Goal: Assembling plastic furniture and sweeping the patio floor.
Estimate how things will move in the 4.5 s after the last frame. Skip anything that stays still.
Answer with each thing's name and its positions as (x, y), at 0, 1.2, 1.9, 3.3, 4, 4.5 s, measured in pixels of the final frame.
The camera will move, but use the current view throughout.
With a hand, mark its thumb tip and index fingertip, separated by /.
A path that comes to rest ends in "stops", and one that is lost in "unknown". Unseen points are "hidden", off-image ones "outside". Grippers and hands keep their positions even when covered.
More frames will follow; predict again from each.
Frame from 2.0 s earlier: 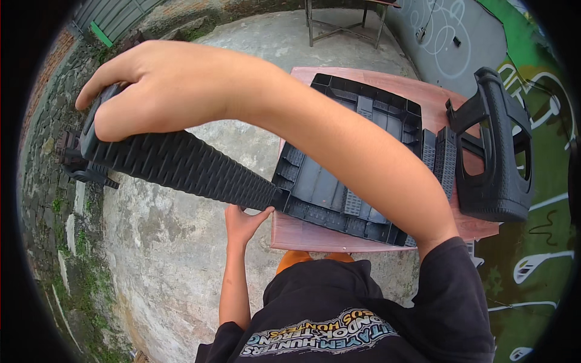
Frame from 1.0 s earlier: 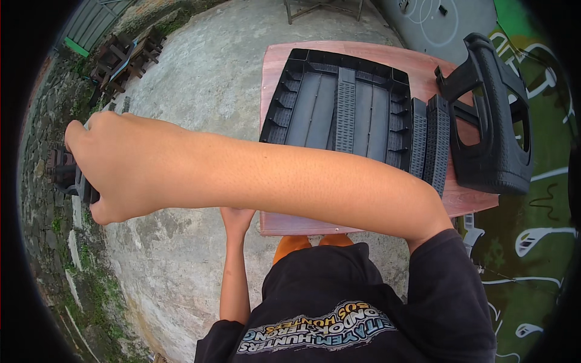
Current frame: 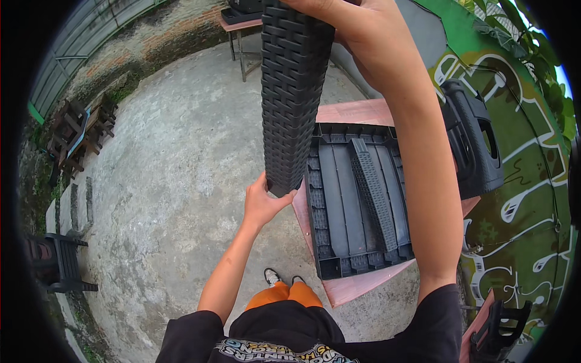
black woven plastic table leg: (292, 95) (267, 9) (311, 83) (312, 77) (312, 81) (314, 89)
left hand: (293, 191)/(281, 173) (304, 138)/(303, 123) (276, 138)/(276, 124) (285, 135)/(285, 119) stops
right hand: outside (285, 26)/(298, 17) (302, 30)/(300, 18) (307, 53)/(304, 42) (317, 45)/(311, 37) (308, 43)/(303, 37)

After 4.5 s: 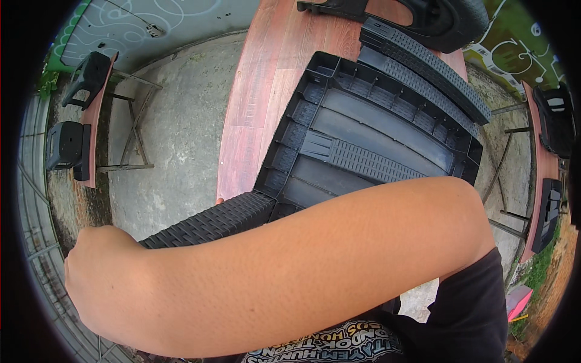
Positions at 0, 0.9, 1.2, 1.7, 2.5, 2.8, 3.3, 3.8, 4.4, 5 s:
black woven plastic table leg: (368, 162) (368, 162) (371, 168) (414, 294) (394, 342) (403, 361) (398, 349) (423, 347) (414, 347) (444, 341)
left hand: (253, 241)/(227, 222) (247, 247)/(241, 237) (291, 255)/(291, 250) (384, 272)/(404, 273) (416, 324)/(392, 322) (425, 327)/(410, 330) (424, 320)/(408, 320) (443, 310)/(426, 313) (440, 316)/(414, 311) (439, 337)/(421, 307)
right hand: (142, 319)/(124, 302) (396, 187)/(399, 134) (393, 192)/(391, 153) (429, 280)/(443, 244) (481, 297)/(477, 279) (480, 253)/(474, 234) (429, 259)/(408, 263) (429, 255)/(405, 262) (417, 259)/(404, 261) (469, 327)/(443, 337)

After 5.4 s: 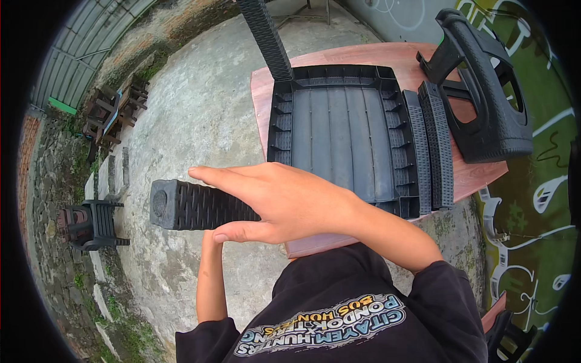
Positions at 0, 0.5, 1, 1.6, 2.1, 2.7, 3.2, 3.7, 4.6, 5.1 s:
black woven plastic table leg: (209, 207) (224, 207) (239, 209) stops
black woven plastic table leg: (438, 143) (438, 143) (430, 142) (440, 162) (465, 167) (495, 117) (447, 52) (425, 41) (415, 32) (413, 31)
left hand: (255, 227)/(254, 203) (253, 220)/(215, 207) (401, 208)/(392, 186) (452, 156)/(433, 142) (446, 139)/(422, 124) (474, 141)/(444, 98) (434, 70)/(416, 40) (425, 63)/(402, 38) (419, 57)/(392, 39) (415, 58)/(389, 41)
right hand: (220, 239)/(194, 164) (444, 158)/(451, 143) (434, 187)/(445, 170) (469, 237)/(478, 203) (501, 238)/(502, 198) (557, 164)/(547, 126) (516, 55)/(484, 25) (456, 17)/(433, 8) outside outside

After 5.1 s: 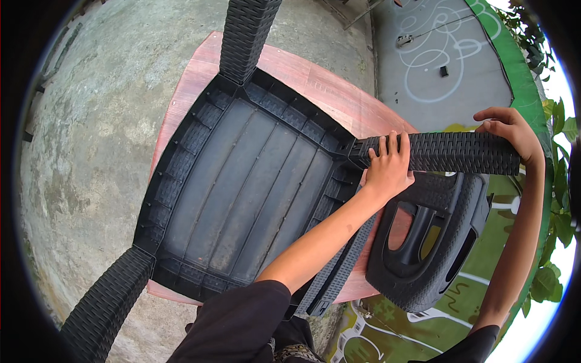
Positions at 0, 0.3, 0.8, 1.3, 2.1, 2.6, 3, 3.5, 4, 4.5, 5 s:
black woven plastic table leg: (436, 152) (430, 149) (436, 144) (424, 145) stops
black woven plastic table leg: (345, 263) (345, 263) (345, 263) (345, 263) (375, 270) (415, 291) outside outside outside outside outside
left hand: (406, 171)/(400, 134) (399, 169)/(392, 132) (394, 167)/(387, 130) (300, 242)/(300, 221) (339, 305)/(335, 279) (366, 334)/(353, 324) (340, 344)/(353, 346) (327, 345)/(328, 346) (320, 347)/(317, 348) (325, 348)/(315, 348) (304, 348)/(291, 334)
right hand: (485, 124)/(479, 120) (475, 113)/(465, 109) (509, 95)/(508, 92) (321, 265)/(339, 251) (357, 309)/(359, 285) outside/(407, 328) outside outside outside outside outside

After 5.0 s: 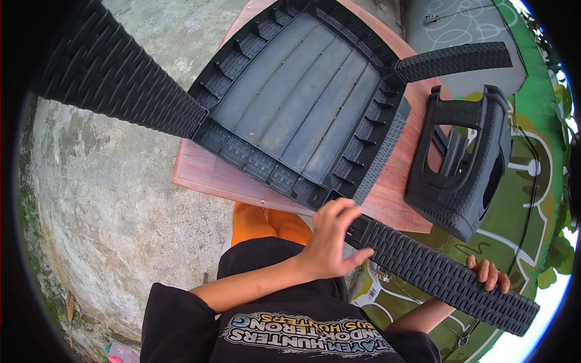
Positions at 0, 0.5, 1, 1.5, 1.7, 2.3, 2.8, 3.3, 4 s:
black woven plastic table leg: (434, 272) (449, 302) (443, 309) (471, 281) (475, 265) (461, 231) (472, 222) (468, 204) (417, 172)
left hand: (363, 244)/(358, 209) (385, 259)/(388, 248) (398, 290)/(401, 282) (403, 284)/(410, 270) (378, 286)/(386, 273) (365, 278)/(373, 264) (374, 269)/(376, 263) (369, 246)/(374, 229) (340, 250)/(343, 237)
right hand: (502, 295)/(503, 294) (477, 333)/(481, 337) (464, 332)/(468, 337) (463, 309)/(478, 262) (455, 286)/(465, 254) (454, 254)/(459, 219) (469, 247)/(481, 209) (456, 223)/(471, 198) (395, 188)/(426, 178)

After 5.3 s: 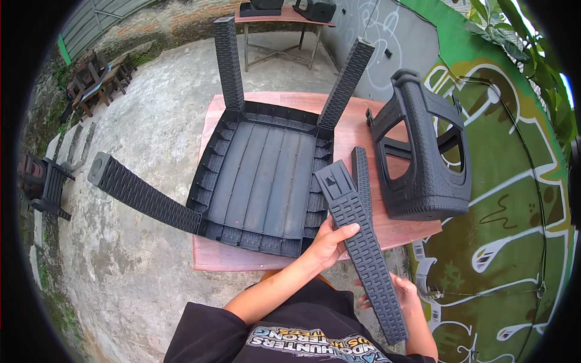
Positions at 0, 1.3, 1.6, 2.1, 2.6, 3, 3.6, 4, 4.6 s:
black plastic tabletop: (262, 179) (262, 179) (262, 179) (262, 179) (262, 179) (262, 179) (262, 179) (262, 179) (193, 252)
black woven plastic table leg: (230, 65) (230, 65) (230, 65) (230, 65) (230, 65) (230, 65) (230, 65) (230, 65) (78, 196)
black woven plastic table leg: (147, 197) (147, 197) (147, 197) (147, 197) (147, 197) (147, 197) (147, 197) (147, 197) (140, 354)
black woven plastic table leg: (346, 83) (346, 83) (346, 83) (346, 83) (346, 83) (346, 83) (346, 83) (346, 83) (154, 98)
black woven plastic table leg: (365, 250) (341, 264) (339, 258) (337, 248) (349, 246) (350, 244) (350, 244) (350, 244) (311, 284)
left hand: (354, 224)/(362, 214) (324, 250)/(348, 250) (319, 250)/(344, 250) (311, 247)/(341, 249) (310, 244)/(335, 256) (261, 246)/(261, 241) (183, 210)/(182, 205) (200, 210)/(205, 195) (173, 321)/(166, 305)
right hand: (405, 279)/(372, 266) (397, 282)/(377, 248) (388, 267)/(378, 240) (364, 250)/(359, 231) (354, 239)/(347, 222) (340, 207)/(346, 200) (330, 204)/(331, 196) (333, 206)/(334, 194) (270, 217)/(256, 201)

